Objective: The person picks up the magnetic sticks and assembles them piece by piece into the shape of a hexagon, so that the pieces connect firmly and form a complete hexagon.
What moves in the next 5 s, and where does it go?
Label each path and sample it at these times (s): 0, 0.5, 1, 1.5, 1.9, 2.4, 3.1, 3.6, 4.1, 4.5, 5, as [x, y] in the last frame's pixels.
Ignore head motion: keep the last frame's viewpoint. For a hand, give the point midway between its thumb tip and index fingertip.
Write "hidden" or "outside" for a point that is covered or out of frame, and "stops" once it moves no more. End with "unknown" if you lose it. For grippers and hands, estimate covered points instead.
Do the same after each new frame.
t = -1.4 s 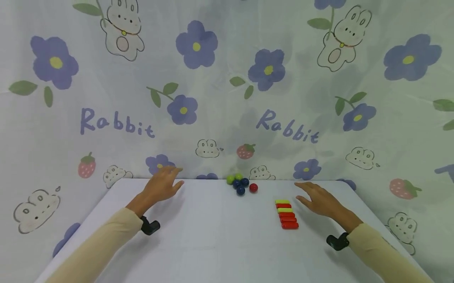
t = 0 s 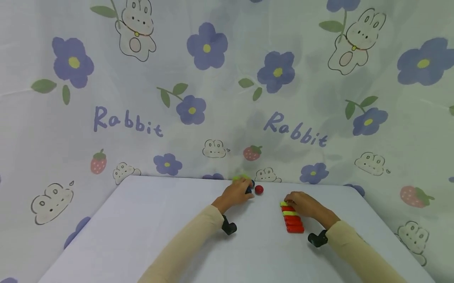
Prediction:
dark blue magnetic ball: [248, 189] [244, 192] [229, 199] [224, 206] [225, 207] [223, 212] [220, 212] stops
yellow magnetic stick: [287, 204] [283, 197] [257, 200] [239, 208] [238, 210] [234, 214] [230, 210] [228, 210] [224, 208] stops
red magnetic ball: [259, 189] [259, 189] [259, 189] [259, 189] [259, 189] [259, 189] [259, 189] [259, 189] [259, 188] [261, 186] [254, 201]
left hand: [249, 194] [244, 197] [230, 201] [224, 209] [225, 211] [226, 215] [230, 215] [230, 213] [226, 213] stops
right hand: [284, 207] [280, 202] [255, 204] [236, 212] [236, 214] [233, 217] [245, 200] [259, 183] [252, 189] [253, 186] [248, 201]

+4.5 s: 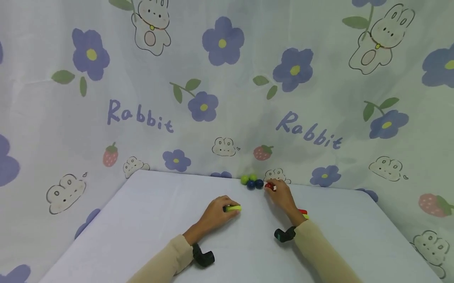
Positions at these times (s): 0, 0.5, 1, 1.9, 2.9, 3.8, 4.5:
dark blue magnetic ball: [226, 208] [226, 208] [226, 210] [228, 214] [213, 208] [209, 207] [209, 207]
red magnetic ball: [270, 186] [264, 202] [253, 211] [249, 214] [239, 212] [236, 209] [236, 209]
red magnetic stick: [301, 211] [301, 211] [301, 211] [301, 211] [301, 211] [299, 210] [283, 202]
right hand: [263, 186] [258, 201] [248, 210] [245, 216] [255, 207] [296, 213] [280, 206]

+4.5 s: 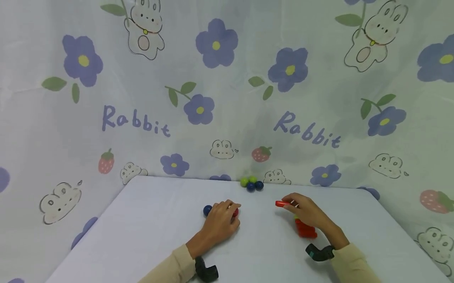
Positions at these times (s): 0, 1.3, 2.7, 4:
red magnetic stick: [283, 204] [244, 215] stops
right hand: [281, 207] [243, 218] stops

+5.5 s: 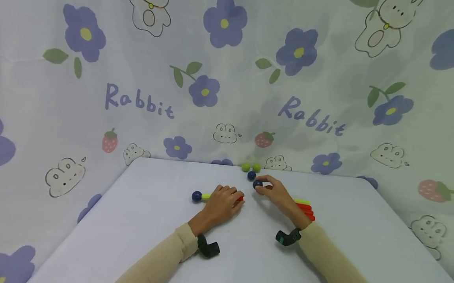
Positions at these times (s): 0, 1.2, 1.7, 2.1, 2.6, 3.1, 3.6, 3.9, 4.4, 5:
dark blue magnetic ball: [196, 197] [196, 196] [196, 197] [195, 198] [188, 197] [186, 189] stops
yellow magnetic stick: [207, 197] [207, 197] [206, 197] [206, 198] [200, 197] [198, 192] [199, 195] stops
dark blue magnetic ball: [258, 185] [247, 199] [247, 199] [246, 199] [241, 199] stops
yellow magnetic stick: [302, 202] [302, 202] [302, 202] [302, 202] [302, 202] [300, 201] [286, 189] [260, 197] [252, 199] [251, 200]
right hand: [253, 185] [243, 200] [243, 201] [243, 201] [264, 190] [298, 204] [282, 193] [254, 199] [247, 202] [246, 201]

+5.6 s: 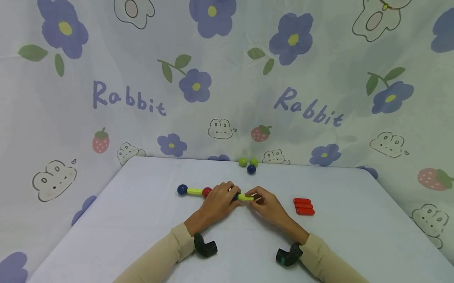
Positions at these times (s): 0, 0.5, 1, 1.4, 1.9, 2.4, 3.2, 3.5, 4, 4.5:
dark blue magnetic ball: [182, 189] [180, 190] [174, 192] [172, 190] [170, 190] [169, 189] [172, 187] [174, 188] [172, 187] [165, 185]
yellow magnetic stick: [194, 192] [193, 192] [187, 194] [183, 193] [182, 193] [181, 191] [184, 191] [186, 191] [184, 190] [176, 188]
red magnetic ball: [207, 192] [205, 193] [200, 195] [196, 195] [195, 195] [193, 193] [195, 193] [197, 193] [195, 194] [187, 191]
dark blue magnetic ball: [236, 197] hidden hidden hidden hidden hidden hidden hidden hidden [209, 196]
dark blue magnetic ball: [251, 169] [251, 169] [251, 169] [251, 172] [254, 173] [257, 191] [252, 198] [249, 199] [246, 201] [239, 200]
right hand: [243, 201] [243, 200] [250, 175] [244, 173] [247, 174] [250, 189] [247, 198] [244, 200] [244, 203] [258, 191]

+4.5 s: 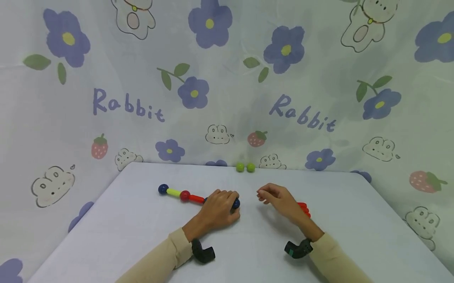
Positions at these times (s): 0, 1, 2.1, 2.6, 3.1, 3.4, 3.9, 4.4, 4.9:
red magnetic stick: [302, 205] [286, 194] [246, 206] stops
lime green magnetic ball: [250, 167] [250, 167] [250, 167] [250, 167] [250, 169] [255, 173] [255, 196] [256, 205] [253, 208]
right hand: [255, 195] [285, 200] [244, 208] [249, 188] [245, 172] [250, 173] [250, 197] [249, 207] [247, 211]

